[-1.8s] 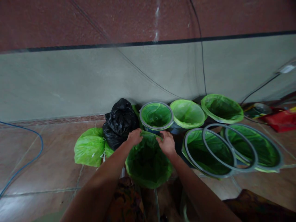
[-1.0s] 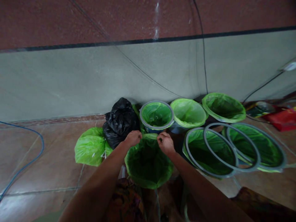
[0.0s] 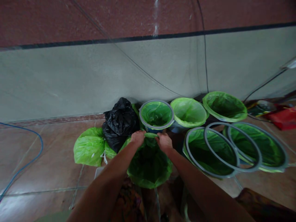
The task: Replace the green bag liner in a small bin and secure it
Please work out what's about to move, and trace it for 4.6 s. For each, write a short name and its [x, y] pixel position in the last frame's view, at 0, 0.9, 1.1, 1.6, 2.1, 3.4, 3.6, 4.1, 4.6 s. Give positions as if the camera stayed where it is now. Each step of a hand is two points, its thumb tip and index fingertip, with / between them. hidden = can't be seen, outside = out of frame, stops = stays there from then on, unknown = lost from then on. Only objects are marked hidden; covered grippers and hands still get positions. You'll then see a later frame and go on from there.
grey plastic retaining ring: [233, 147] [233, 147] [233, 147] [233, 147] [233, 147] [160, 157] [157, 158] [150, 156] [150, 156]
left hand: [145, 137]/[145, 135] [145, 135]/[146, 129] [146, 132]/[146, 134] [143, 139]/[143, 137] [139, 136]/[135, 128] [139, 150]/[139, 147] [139, 150]/[141, 149] [131, 152]/[129, 150] [129, 154]/[128, 152]
right hand: [156, 138]/[158, 138] [162, 136]/[162, 134] [156, 133]/[155, 132] [158, 138]/[156, 137] [189, 142]/[190, 138] [200, 173]/[197, 163] [183, 169]/[180, 167] [173, 163]/[173, 162] [172, 161]/[172, 160]

